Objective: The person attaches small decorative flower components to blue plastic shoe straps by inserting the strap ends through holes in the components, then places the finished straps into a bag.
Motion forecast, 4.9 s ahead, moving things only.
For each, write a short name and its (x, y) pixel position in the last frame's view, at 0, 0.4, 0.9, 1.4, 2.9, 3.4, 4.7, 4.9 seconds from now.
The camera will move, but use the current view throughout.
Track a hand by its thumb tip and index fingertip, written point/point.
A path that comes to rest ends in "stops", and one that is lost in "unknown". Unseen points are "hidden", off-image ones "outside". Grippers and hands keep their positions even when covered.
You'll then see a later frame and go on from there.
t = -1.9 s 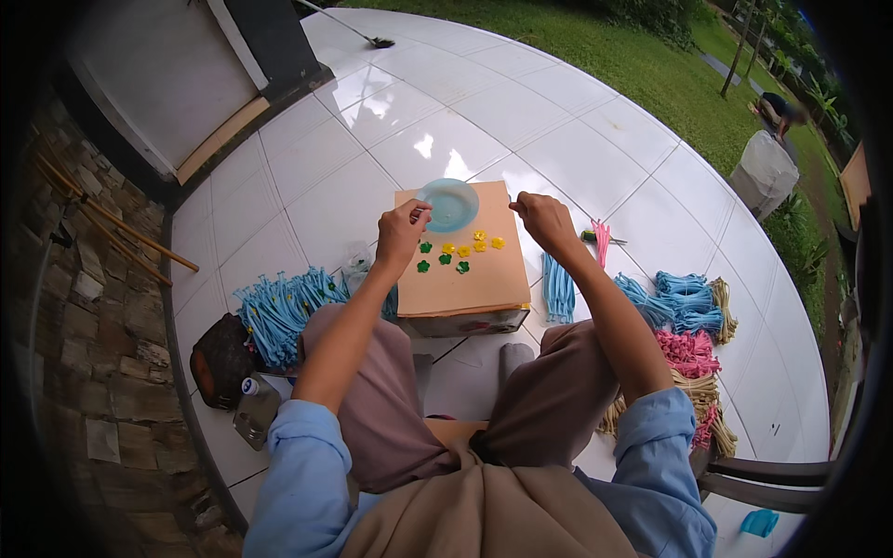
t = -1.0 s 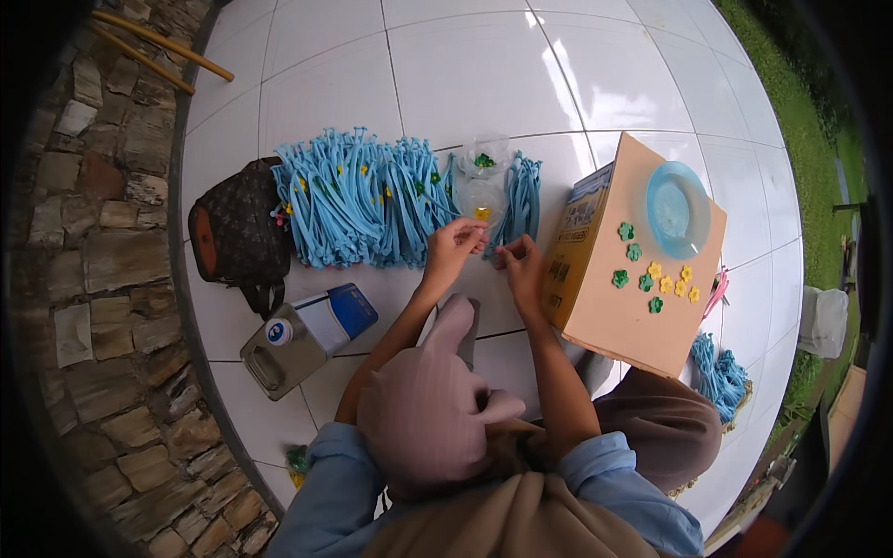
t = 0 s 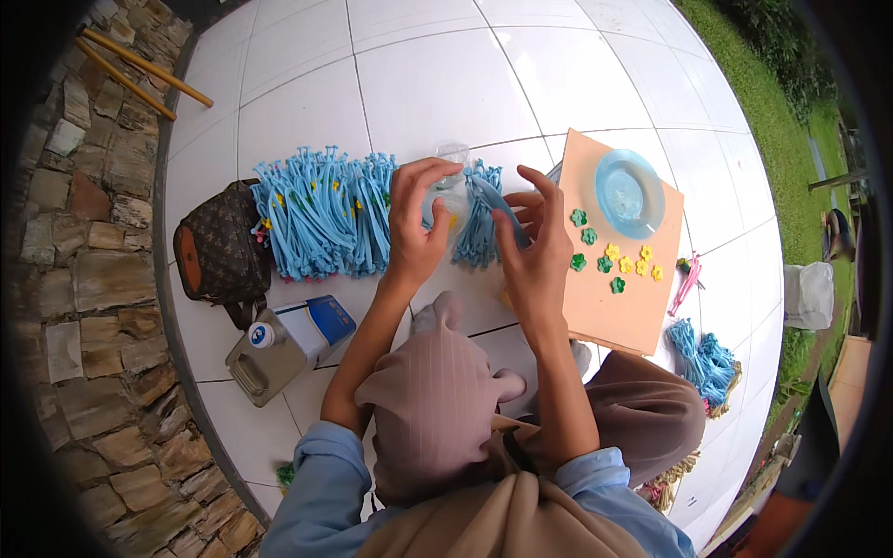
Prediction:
blue plastic shoe strap pair: (491, 199) (758, 266) (732, 349) (695, 324) (650, 273) (653, 277) (677, 282) (676, 281)
yellow plastic flower: (646, 252) (646, 252) (646, 252) hidden (731, 366) (723, 357) (738, 324) (741, 326)
left hand: (433, 189)/(444, 163) (710, 267)/(684, 237) (692, 334)/(698, 315) (687, 321)/(674, 320) (690, 284)/(651, 283) (690, 291)/(653, 287) (689, 300)/(679, 294) (690, 301)/(682, 292)

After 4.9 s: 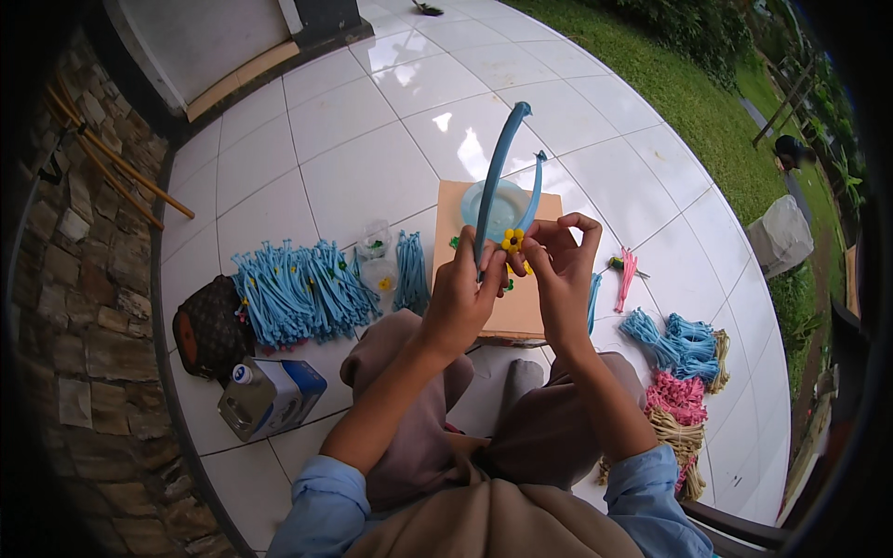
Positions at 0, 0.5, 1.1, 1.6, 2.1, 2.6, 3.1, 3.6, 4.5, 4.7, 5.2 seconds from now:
blue plastic shoe strap pair: (481, 244) (492, 248) (484, 233) (423, 231) (531, 272) (541, 286) (470, 262) (461, 279) (453, 263) (465, 263) (464, 264)
yellow plastic flower: (513, 240) (526, 235) (505, 232) (428, 140) (459, 213) (486, 280) (506, 336) (463, 333) (470, 328) (478, 327) (496, 329)
green plastic flower: (508, 285) (508, 285) (508, 285) (508, 285) (508, 285) (508, 285) (508, 285) (508, 285) (507, 264) (505, 271) (500, 262)
left hand: (503, 254)/(494, 251) (511, 257)/(498, 264) (500, 252)/(494, 246) (420, 154)/(422, 162) (521, 271)/(547, 229) (516, 297)/(515, 289) (450, 232)/(487, 232) (470, 243)/(474, 261) (485, 251)/(480, 256) (498, 256)/(492, 262) (490, 249)/(490, 263)
right hand: (523, 240)/(563, 223) (522, 237)/(568, 213) (519, 221)/(546, 208) (451, 299)/(470, 222) (579, 242)/(572, 194) (651, 253)/(609, 197) (596, 260)/(567, 221) (521, 281)/(522, 258) (519, 274)/(524, 242) (519, 279)/(522, 250) (512, 281)/(509, 265)

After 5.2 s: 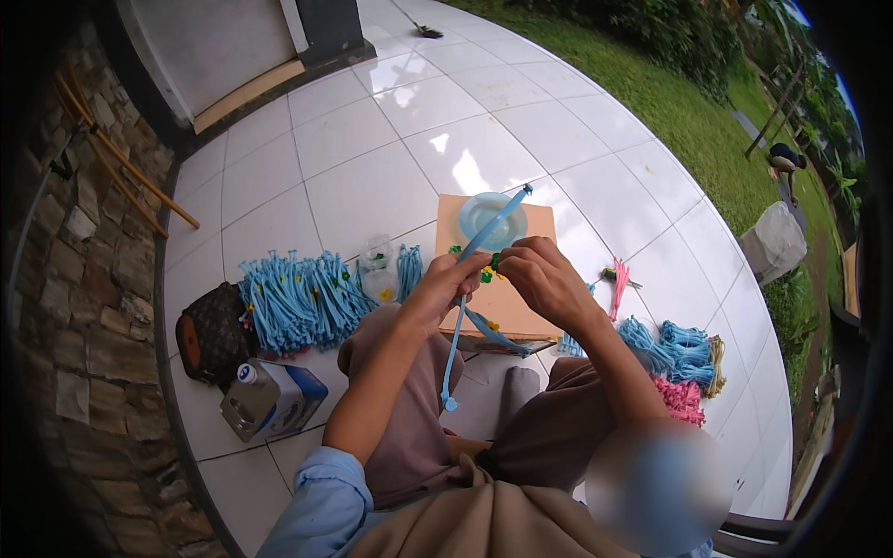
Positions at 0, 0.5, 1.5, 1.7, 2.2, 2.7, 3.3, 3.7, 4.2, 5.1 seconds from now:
blue plastic shoe strap pair: (463, 265) (492, 253) (494, 259) (496, 259) (505, 256) (503, 271) (384, 227) (333, 264) hidden hidden
yellow plastic flower: (493, 325) (486, 324) (479, 325) (485, 330) (494, 333) (459, 282) (408, 210) (321, 249) hidden hidden
green plastic flower: (495, 261) (525, 248) (505, 245) (506, 245) (512, 244) (537, 240) hidden hidden hidden hidden
left hand: (486, 251)/(487, 265) (486, 251)/(494, 268) (491, 256)/(494, 268) (491, 253)/(495, 271) (498, 256)/(502, 277) (495, 283)/(495, 270) (365, 145)/(340, 124) (304, 254)/(307, 255) (382, 275)/(386, 266) (371, 249)/(378, 250)
right hand: (507, 279)/(504, 262) (537, 250)/(550, 241) (512, 246)/(551, 241) (528, 238)/(548, 238) (514, 235)/(560, 208) (552, 223)/(583, 209) (409, 264)/(432, 197) (329, 265)/(336, 236) (413, 292)/(424, 277) (383, 281)/(405, 254)

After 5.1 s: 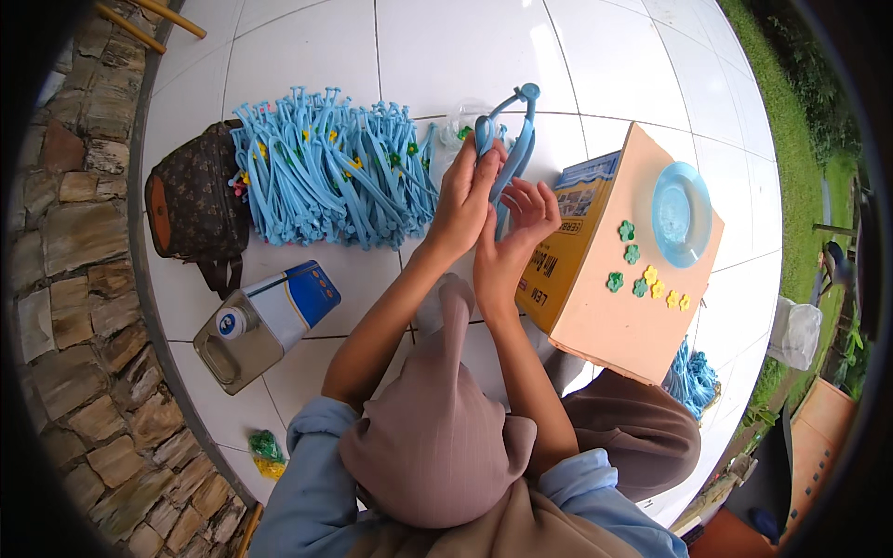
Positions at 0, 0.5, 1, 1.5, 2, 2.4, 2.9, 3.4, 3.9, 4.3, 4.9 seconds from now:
blue plastic shoe strap pair: (511, 156) hidden (771, 420) (740, 416) (708, 465) (682, 280) (642, 283) (632, 269) (647, 268) (647, 263) (660, 281)
peach cardboard board: (646, 262) (646, 262) (646, 262) (646, 262) (646, 262) (646, 262) (646, 262) (635, 261) (650, 246) stops
right hand: (488, 205)/(541, 181) (580, 275)/(759, 102) (745, 463)/(805, 390) (762, 460)/(835, 405) (780, 459)/(833, 419) (672, 374)/(722, 317) (661, 305)/(684, 286) (602, 351)/(606, 337) (612, 335)/(622, 317) (650, 278)/(672, 258) (728, 289)/(747, 260)

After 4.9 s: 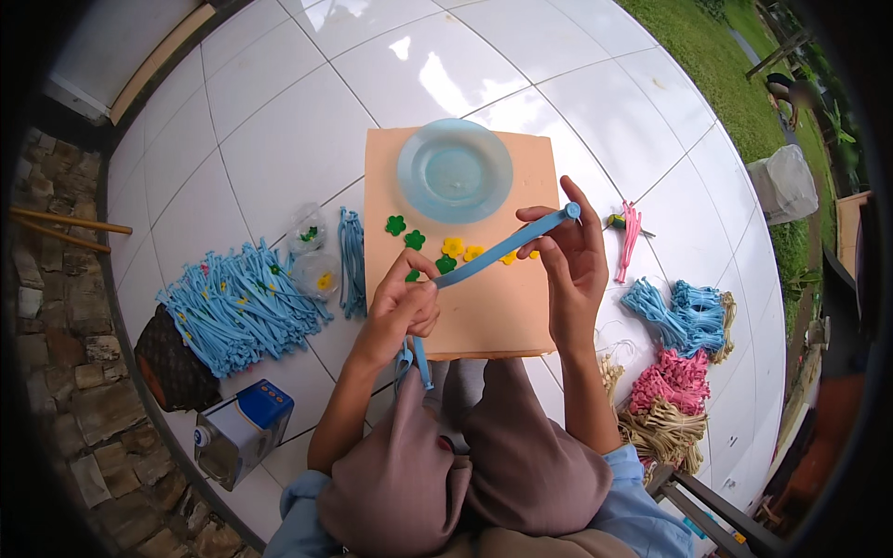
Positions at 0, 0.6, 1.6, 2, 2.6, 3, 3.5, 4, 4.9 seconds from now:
blue plastic shoe strap pair: (435, 285) (385, 267) (402, 288) (417, 282) (431, 284) (437, 287) (439, 285) (314, 340) (256, 291)
green plastic flower: (445, 262) (445, 262) (449, 285) (470, 260) (449, 262) (456, 262) (459, 260) (310, 213) hidden
left hand: (431, 285)/(430, 281) (380, 258)/(389, 261) (436, 277)/(413, 257) (421, 268)/(420, 270) (424, 271)/(426, 279) (431, 276)/(432, 280) (431, 281)/(432, 289) (301, 309)/(299, 231) (297, 336)/(169, 328)
right hand: (541, 235)/(564, 182) (458, 281)/(446, 234) (453, 300)/(461, 262) (468, 272)/(510, 229) (454, 265)/(493, 238) (456, 263)/(500, 241) (439, 262)/(497, 215) (426, 279)/(461, 189) (415, 336)/(413, 245)

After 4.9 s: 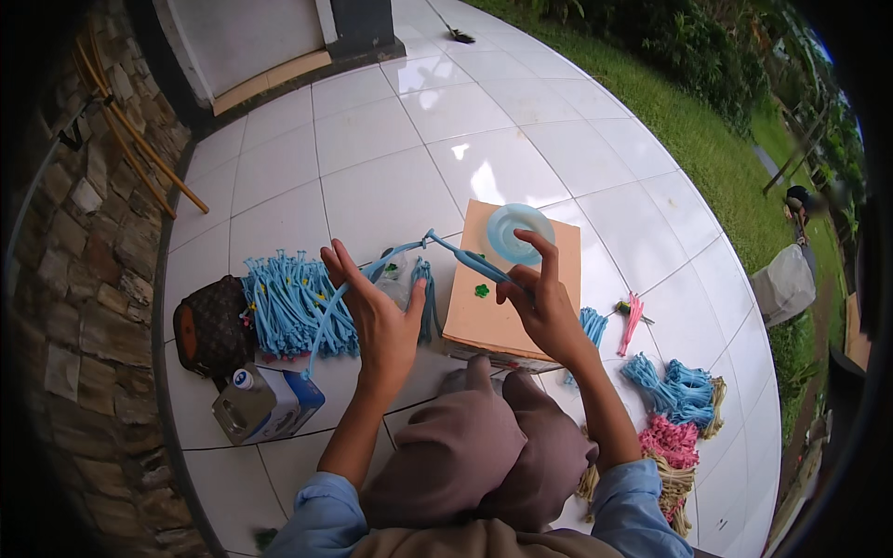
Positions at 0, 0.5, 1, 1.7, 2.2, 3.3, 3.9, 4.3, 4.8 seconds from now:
blue plastic shoe strap pair: (430, 240) (470, 261) (506, 284) (466, 280) (482, 288) (497, 291) (499, 293) (500, 294) (459, 289)
yellow plastic flower: (525, 286) (525, 286) (525, 286) (525, 286) (527, 292) (527, 284) (523, 283) (525, 281) (479, 262)
left hand: (426, 285)/(349, 243) (474, 298)/(476, 241) (507, 297)/(502, 279) (491, 283)/(467, 272) (505, 287)/(482, 282) (507, 288)/(494, 288) (510, 294)/(498, 269) (512, 297)/(500, 270) (464, 301)/(448, 272)
right hand: (507, 287)/(522, 234) (507, 288)/(516, 244) (565, 298)/(591, 241) (542, 292)/(563, 264) (524, 304)/(546, 265) (532, 284)/(554, 273) (527, 283)/(551, 275) (525, 279)/(559, 259) (485, 247)/(511, 228)

